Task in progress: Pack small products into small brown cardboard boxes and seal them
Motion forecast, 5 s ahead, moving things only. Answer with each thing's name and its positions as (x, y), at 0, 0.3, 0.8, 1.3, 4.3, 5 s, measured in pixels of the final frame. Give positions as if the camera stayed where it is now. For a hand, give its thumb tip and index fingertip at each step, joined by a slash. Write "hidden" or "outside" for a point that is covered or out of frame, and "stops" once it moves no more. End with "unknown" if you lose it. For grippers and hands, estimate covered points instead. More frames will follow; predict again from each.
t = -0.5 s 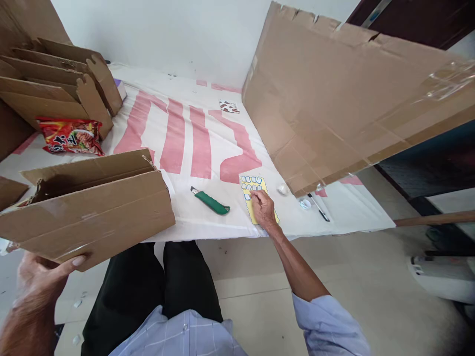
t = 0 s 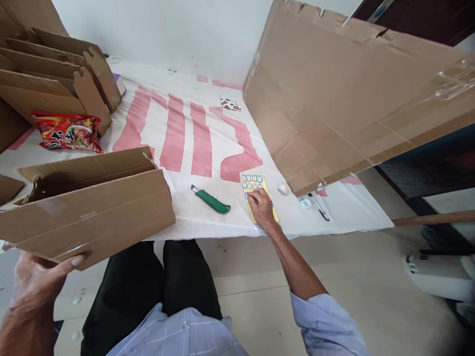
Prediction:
small brown cardboard box: (93, 211) (91, 211) (90, 210) (90, 211) (137, 244) (133, 254)
left hand: (87, 249)/(58, 239) (88, 249)/(58, 239) (86, 249)/(59, 237) (88, 249)/(58, 239) (78, 288)/(56, 222) (77, 306)/(22, 241)

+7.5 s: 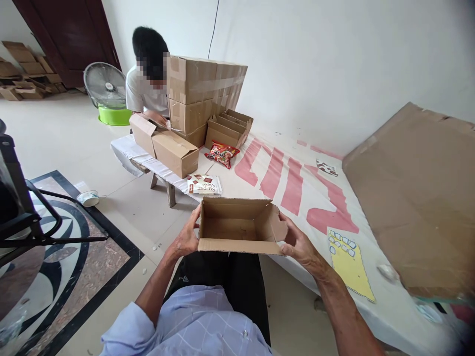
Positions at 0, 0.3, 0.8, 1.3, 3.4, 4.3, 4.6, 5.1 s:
small brown cardboard box: (239, 225) (232, 227) (260, 215) (278, 193) (218, 143) (220, 140) stops
white Super Meal packet: (203, 185) (203, 185) (203, 185) (210, 184) (207, 186) (199, 173) (211, 170) (215, 159)
left hand: (215, 246)/(206, 201) (207, 242)/(207, 214) (226, 228)/(227, 190) (220, 183)/(220, 171) (217, 170)/(214, 156) (199, 170)/(199, 176) (207, 165)/(209, 168) (210, 181)/(205, 175)
right hand: (281, 243)/(270, 208) (270, 258)/(269, 208) (270, 244)/(272, 229) (275, 216)/(284, 205) unknown

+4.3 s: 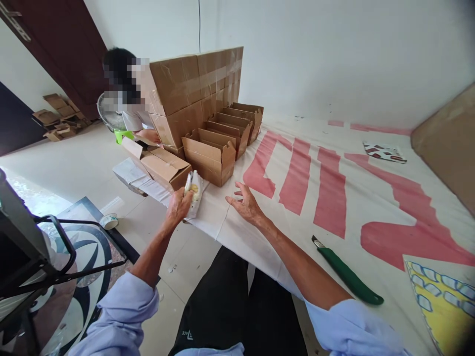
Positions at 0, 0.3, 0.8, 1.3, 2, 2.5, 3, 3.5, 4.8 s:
small brown cardboard box: (209, 157) (209, 157) (209, 157) (209, 157) (217, 143) (230, 131) stops
small brown cardboard box: (165, 168) (165, 168) (165, 168) (165, 168) (165, 168) (165, 168) (165, 168) (173, 170) (210, 192)
white Super Meal packet: (194, 194) (207, 188) (211, 174) (214, 176) (218, 166) (230, 149) (229, 153) (227, 157) (222, 156)
left hand: (192, 191)/(192, 198) (198, 186)/(203, 188) (207, 202)/(204, 194) (218, 203)/(213, 186) (225, 178)/(214, 163) (237, 158)/(226, 145) unknown
right hand: (226, 197)/(231, 180) (218, 197)/(218, 194) (224, 176)/(221, 177) (224, 176)/(221, 175) (255, 217)/(250, 210) (260, 222)/(252, 219) (260, 221)/(253, 219) (257, 219)/(251, 217) (233, 164)/(232, 165)

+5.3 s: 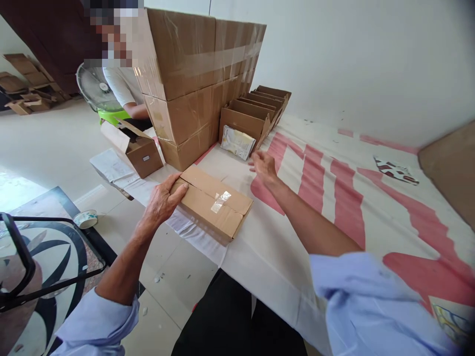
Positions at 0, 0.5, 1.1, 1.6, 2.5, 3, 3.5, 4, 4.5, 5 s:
small brown cardboard box: (212, 203) (261, 258) (280, 290) (278, 297) (276, 312) (274, 312) (276, 319) (278, 330) (279, 333) (277, 335)
strip of clear tape: (220, 202) (220, 202) (220, 202) (220, 202) (220, 202) (220, 202) (302, 280) (305, 287) (315, 287) (342, 293)
left hand: (186, 183)/(187, 175) (233, 248)/(225, 219) (229, 296)/(229, 276) (228, 319)/(224, 287) (230, 315)/(224, 290) (228, 306)/(241, 278) (229, 314)/(240, 287) (227, 327)/(229, 295) (228, 326)/(240, 304) (228, 335)/(238, 309)
right hand: (251, 151)/(248, 156) (312, 224)/(289, 232) (341, 245)/(310, 252) (346, 254)/(312, 258) (339, 351)/(329, 313) outside/(331, 331) outside/(334, 335) outside (353, 351)/outside outside/(386, 349)

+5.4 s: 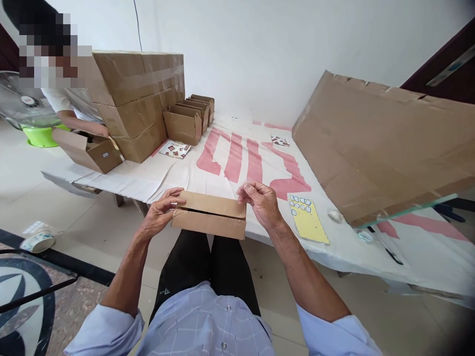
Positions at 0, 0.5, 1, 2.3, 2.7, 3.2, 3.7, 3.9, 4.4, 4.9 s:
small brown cardboard box: (209, 215) (212, 214) (208, 215) (213, 212) (211, 212) (218, 211) (215, 212) (216, 211) (216, 204) (220, 204)
strip of clear tape: (241, 194) (252, 205) (320, 219) hidden hidden hidden hidden hidden hidden hidden
left hand: (182, 209)/(185, 204) (183, 208)/(184, 204) (182, 207)/(183, 204) (185, 207)/(184, 200) (187, 204)/(187, 197) (189, 201)/(189, 196) (188, 197)/(190, 193) (191, 192)/(192, 187) (195, 176)/(188, 183) (207, 212)/(206, 187)
right hand: (243, 182)/(241, 192) (258, 194)/(251, 203) (326, 211)/(320, 217) (333, 216)/(330, 216) (329, 213)/(331, 215) (334, 201)/(336, 214) (334, 206)/(334, 202) (313, 199)/(315, 193) (237, 205)/(233, 195) (243, 220)/(237, 227)

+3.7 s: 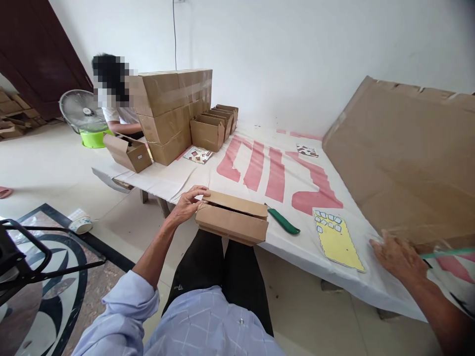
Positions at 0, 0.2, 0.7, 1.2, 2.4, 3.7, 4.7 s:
small brown cardboard box: (232, 218) (233, 217) (234, 210) (237, 211) (239, 214) hidden (252, 170)
yellow snack box: hidden hidden hidden (239, 214) (236, 212) (271, 202) (221, 197)
left hand: (208, 201)/(209, 197) (211, 197)/(212, 192) (216, 182)/(208, 188) (224, 217)/(225, 193) (208, 229)/(214, 188) unknown
right hand: (371, 229)/(372, 224) (343, 218)/(347, 211) (255, 213)/(251, 204) (261, 230)/(253, 236) (255, 220)/(255, 216) (287, 202)/(282, 196) (230, 205)/(233, 194)

